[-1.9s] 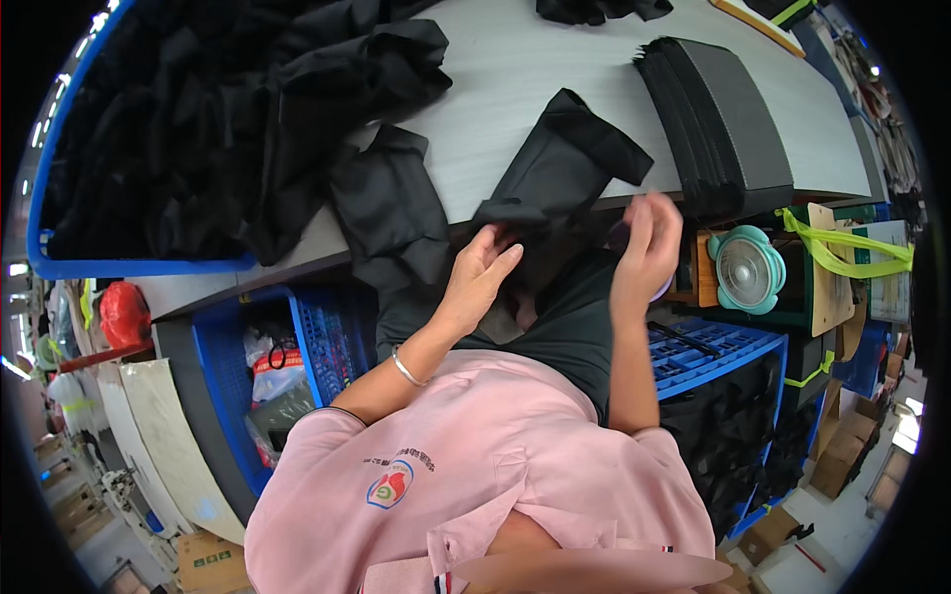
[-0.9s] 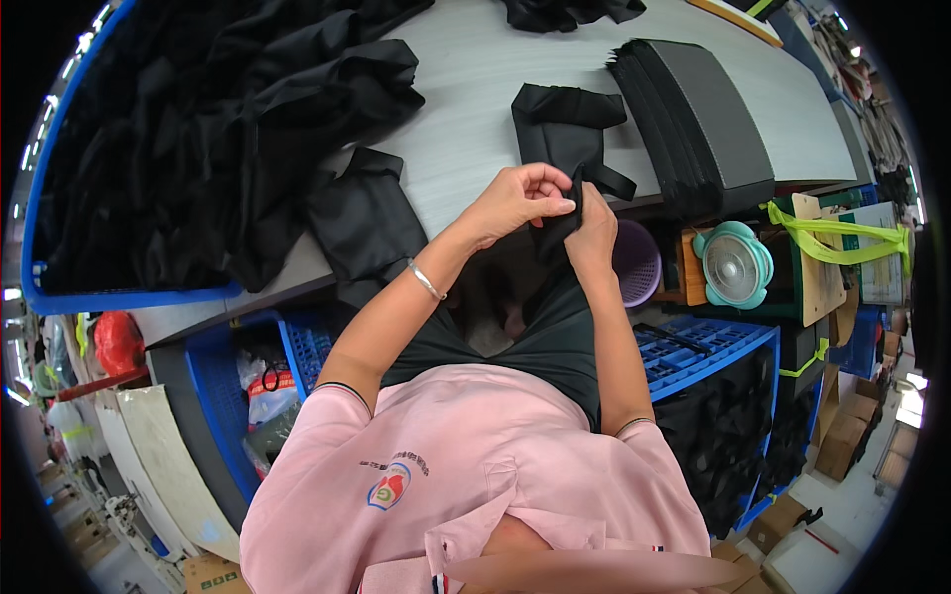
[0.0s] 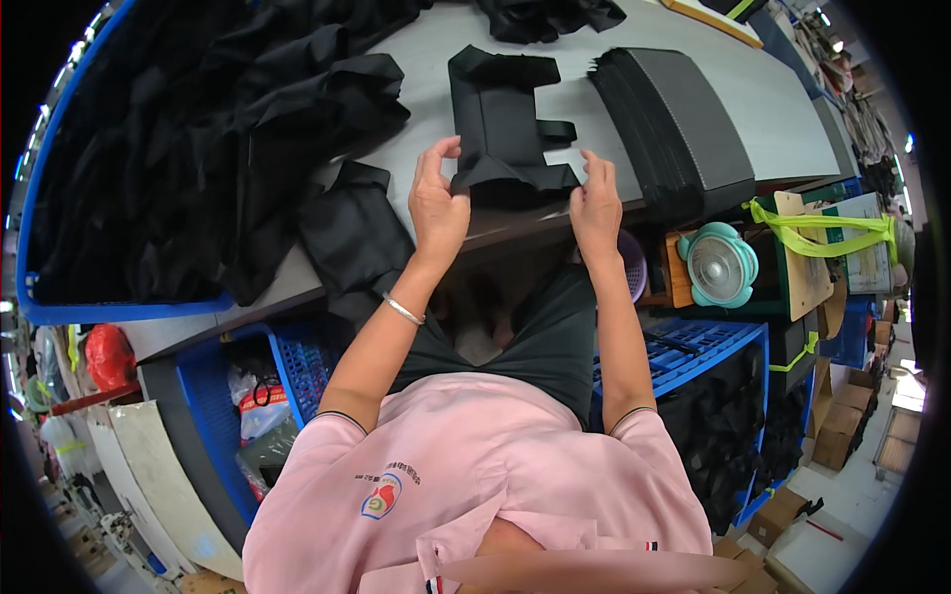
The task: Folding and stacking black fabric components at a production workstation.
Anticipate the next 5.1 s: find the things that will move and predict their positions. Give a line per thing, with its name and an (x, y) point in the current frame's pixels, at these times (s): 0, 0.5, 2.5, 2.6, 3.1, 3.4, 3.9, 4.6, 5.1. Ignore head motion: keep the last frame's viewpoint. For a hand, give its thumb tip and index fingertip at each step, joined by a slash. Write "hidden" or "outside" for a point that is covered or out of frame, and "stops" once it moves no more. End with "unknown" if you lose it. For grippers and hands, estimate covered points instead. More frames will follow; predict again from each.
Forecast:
black fabric sleeve with loop: (505, 128) (502, 134) (527, 137) (545, 159) (557, 196) (566, 209) (545, 212) (545, 207) (523, 187)
dark gray stiff insert panel: (698, 116) (690, 103) (537, 262) hidden hidden hidden hidden hidden hidden
left hand: (464, 188)/(452, 143) (504, 233)/(491, 198) (515, 220)/(536, 204) (546, 274)/(565, 268) (512, 285)/(480, 222) (507, 268)/(525, 217) (529, 287)/(547, 235) (526, 295)/(530, 236) (462, 258)/(475, 245)
right hand: (575, 183)/(583, 154) (694, 139)/(703, 132) (555, 269)/(556, 239) (548, 255)/(553, 243) (569, 242)/(573, 225) (581, 235)/(573, 217) (575, 243)/(559, 224) (564, 231)/(544, 218) (519, 239)/(516, 223)

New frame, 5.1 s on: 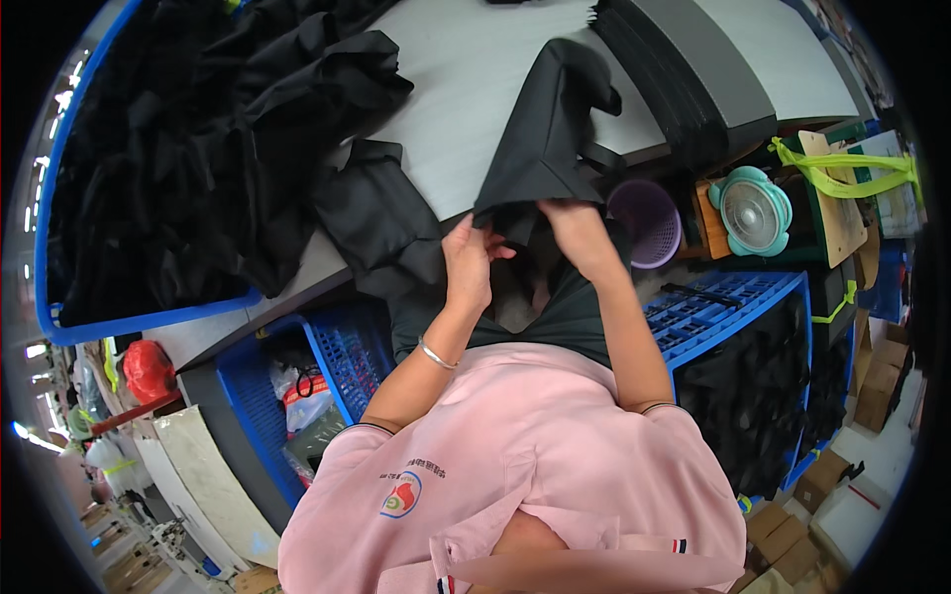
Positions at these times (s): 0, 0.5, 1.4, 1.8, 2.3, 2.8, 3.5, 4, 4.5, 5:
black fabric sleeve with loop: (544, 141) (550, 121) (546, 190) (569, 246) (554, 219) (540, 207) (545, 200) (546, 204) (552, 204) (569, 257)
left hand: (490, 222)/(502, 208) (537, 236)/(546, 233) (486, 223)/(491, 209) (516, 238)/(534, 231) (475, 277)/(507, 261) (488, 279)/(489, 292) (498, 266)/(497, 281) (499, 268)/(499, 284) (509, 274)/(507, 288) (497, 284)/(495, 272)
right hand: (547, 197)/(542, 180) (516, 208)/(516, 186) (523, 284)/(531, 272) (626, 268)/(639, 252) (599, 219)/(597, 213) (636, 201)/(619, 191) (612, 141)/(620, 135) (613, 141)/(619, 140) (617, 130)/(624, 135) (632, 256)/(628, 252)

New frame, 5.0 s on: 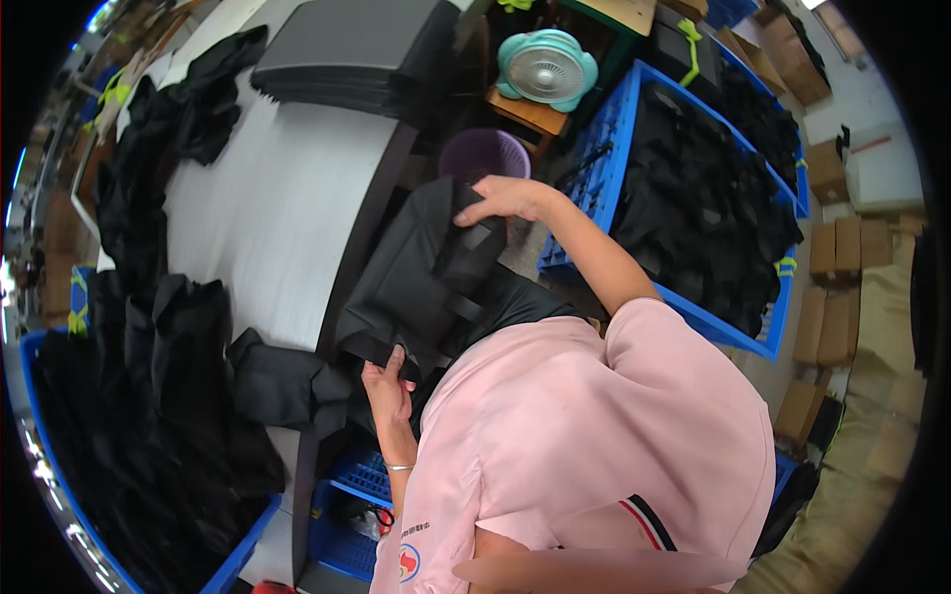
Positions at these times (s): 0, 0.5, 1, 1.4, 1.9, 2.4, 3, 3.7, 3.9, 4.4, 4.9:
black fabric sleeve with loop: (421, 275) (724, 189) hidden hidden hidden hidden hidden hidden hidden hidden hidden
black fabric sleeve with loop: (290, 386) (290, 386) (290, 386) (290, 386) (275, 380) (252, 334) (267, 250) (301, 256) (309, 245) (321, 257) (420, 261)
left hand: (397, 345)/(389, 338) (422, 330)/(423, 317) (416, 341)/(416, 330) (394, 372)/(391, 369) (385, 393)/(374, 388) (327, 345)/(310, 344) (283, 399)/(267, 410) (373, 284)/(325, 253) (365, 257)/(339, 242) (382, 261)/(373, 249) (397, 287)/(376, 276)
right hand: (460, 224)/(460, 219) (715, 247)/(713, 237) (744, 299)/(754, 302) (490, 256)/(479, 246) (323, 377)/(305, 380) (310, 319)/(275, 311) (321, 243)/(322, 248) (362, 271)/(370, 276) (370, 279)/(377, 282) (383, 289)/(371, 273) (331, 246)/(317, 214)

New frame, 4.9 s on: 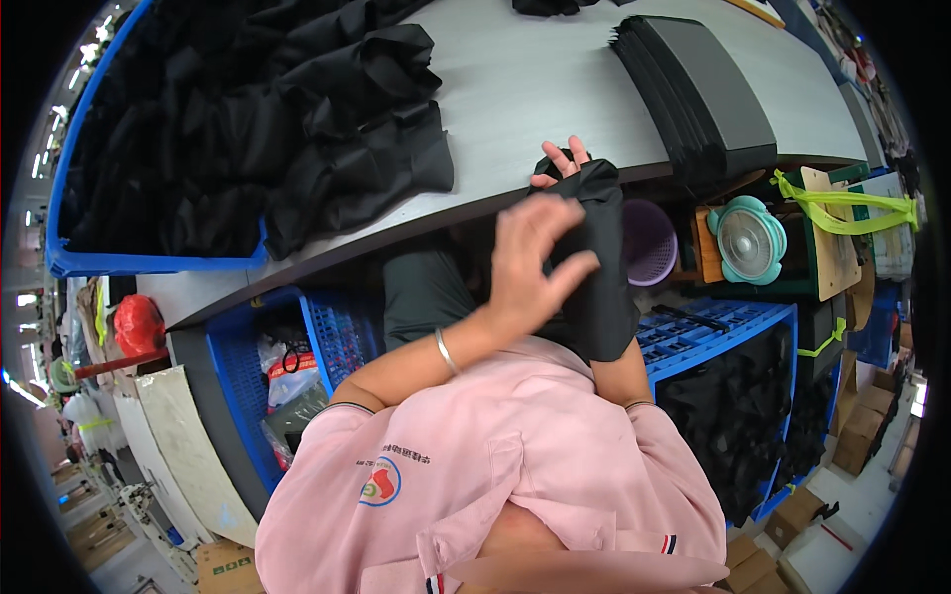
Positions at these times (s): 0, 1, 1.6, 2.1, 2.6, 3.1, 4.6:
black fabric sleeve with loop: (594, 255) (621, 187) (533, 188) (545, 256) (540, 346) (501, 262) (517, 187)
left hand: (584, 255)/(585, 232) (574, 228)/(583, 223) (514, 114)/(517, 111) (529, 210)/(549, 220) (548, 295)/(570, 286) (517, 261)/(535, 241) (508, 223)/(523, 212)
right hand: (565, 173)/(571, 142) (588, 169)/(586, 153) (607, 268)/(606, 251) (580, 218)/(578, 211) (438, 303)/(441, 304) (570, 230)/(564, 224) (625, 193)/(627, 193)

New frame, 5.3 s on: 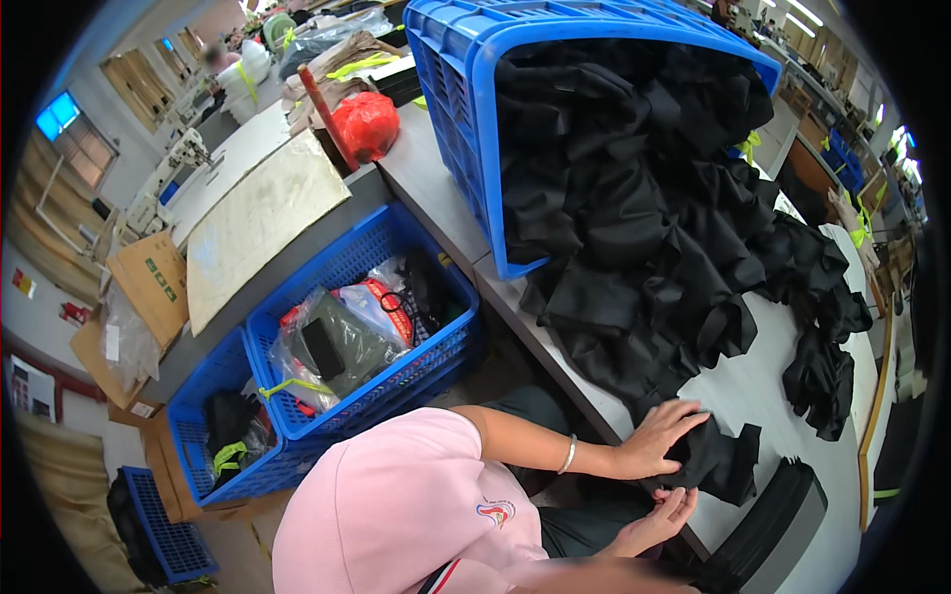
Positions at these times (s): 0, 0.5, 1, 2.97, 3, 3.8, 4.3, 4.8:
black fabric sleeve with loop: (710, 457) (707, 459) (713, 465) (736, 455) (736, 455) (736, 455) (741, 469) (710, 511)
dark gray stiff insert panel: (788, 538) (788, 538) (788, 538) (728, 495) (696, 496) (636, 511) (623, 499) hidden
left hand: (677, 464)/(706, 415) (691, 476)/(702, 449) (706, 450)/(714, 469) (662, 523)/(675, 519) (661, 520)/(672, 521) (664, 507)/(673, 486) (679, 484)/(701, 492) (618, 530)/(674, 504)
right hand: (685, 495)/(693, 486) (701, 499)/(702, 489) (711, 527)/(710, 497) (685, 561)/(690, 559) (661, 556)/(667, 553) (616, 554)/(636, 545) (651, 519)/(673, 509) (688, 518)/(695, 504)

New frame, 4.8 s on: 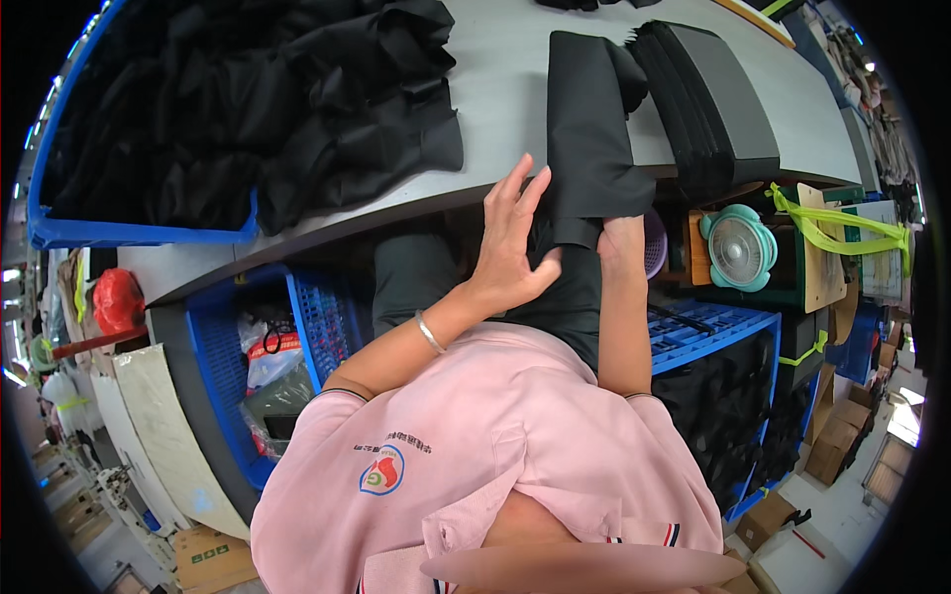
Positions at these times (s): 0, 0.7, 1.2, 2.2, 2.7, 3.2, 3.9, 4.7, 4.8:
black fabric sleeve with loop: (594, 137) (587, 146) (561, 146) (600, 127) (566, 131) (568, 163) (585, 259) hidden hidden
left hand: (553, 245)/(548, 172) (552, 222)/(579, 176) (556, 226)/(564, 176) (537, 220)/(553, 205) (529, 222)/(511, 196) (494, 215)/(495, 202) (517, 229)/(537, 231) (556, 285)/(558, 282) (551, 285)/(553, 281)
right hand: (598, 164)/(592, 150) (610, 181)/(591, 165) (588, 183)/(569, 169) (538, 202)/(545, 182) (531, 210)/(534, 203) (540, 247)/(543, 231) (595, 260)/(592, 243) (638, 388)/(664, 373) (629, 389)/(651, 369)

